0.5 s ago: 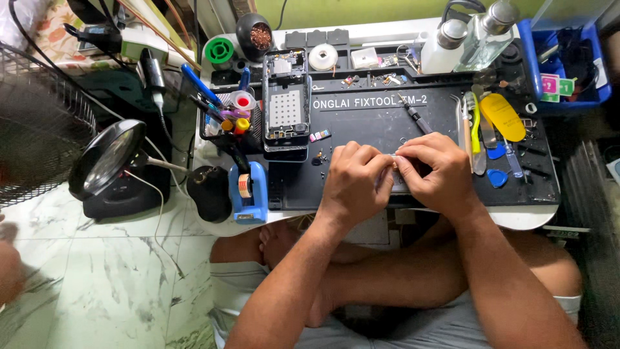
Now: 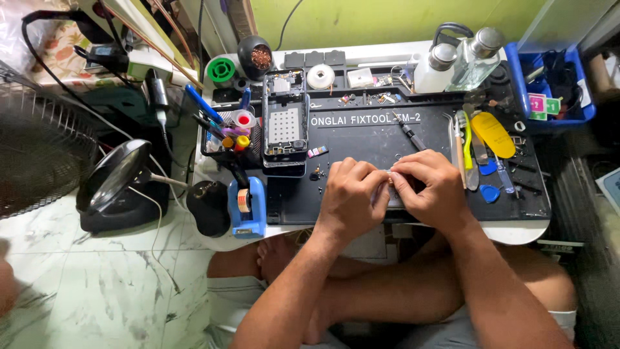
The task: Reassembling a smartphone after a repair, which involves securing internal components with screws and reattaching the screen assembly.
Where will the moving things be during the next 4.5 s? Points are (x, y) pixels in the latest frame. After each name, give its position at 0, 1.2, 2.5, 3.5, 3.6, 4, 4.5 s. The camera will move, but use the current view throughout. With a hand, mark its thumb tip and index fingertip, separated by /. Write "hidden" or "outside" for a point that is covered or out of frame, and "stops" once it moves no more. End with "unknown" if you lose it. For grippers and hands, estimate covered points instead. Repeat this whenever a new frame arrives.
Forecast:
orange flex ribbon cable: (390, 180) hidden (410, 180) (403, 179) (402, 180) (411, 176) (409, 180)
left hand: (387, 185)/(388, 181) (386, 185)/(388, 179) (405, 204)/(400, 177) stops
right hand: (393, 172)/(394, 174) (391, 176)/(392, 176) (431, 155)/(431, 149) (406, 162)/(427, 146) (402, 167)/(421, 148) (395, 175)/(403, 150) (392, 181)/(397, 152)

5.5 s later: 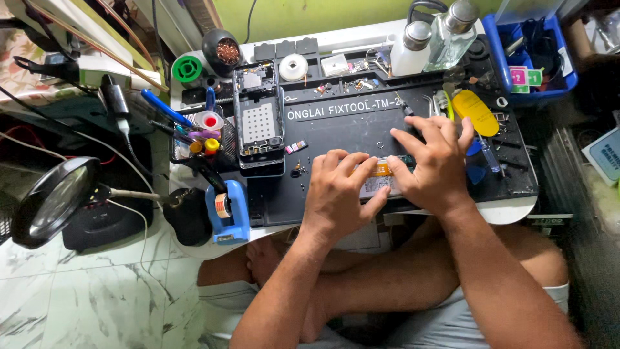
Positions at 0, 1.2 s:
left hand: (386, 189)/(376, 162) (388, 162)/(361, 132)

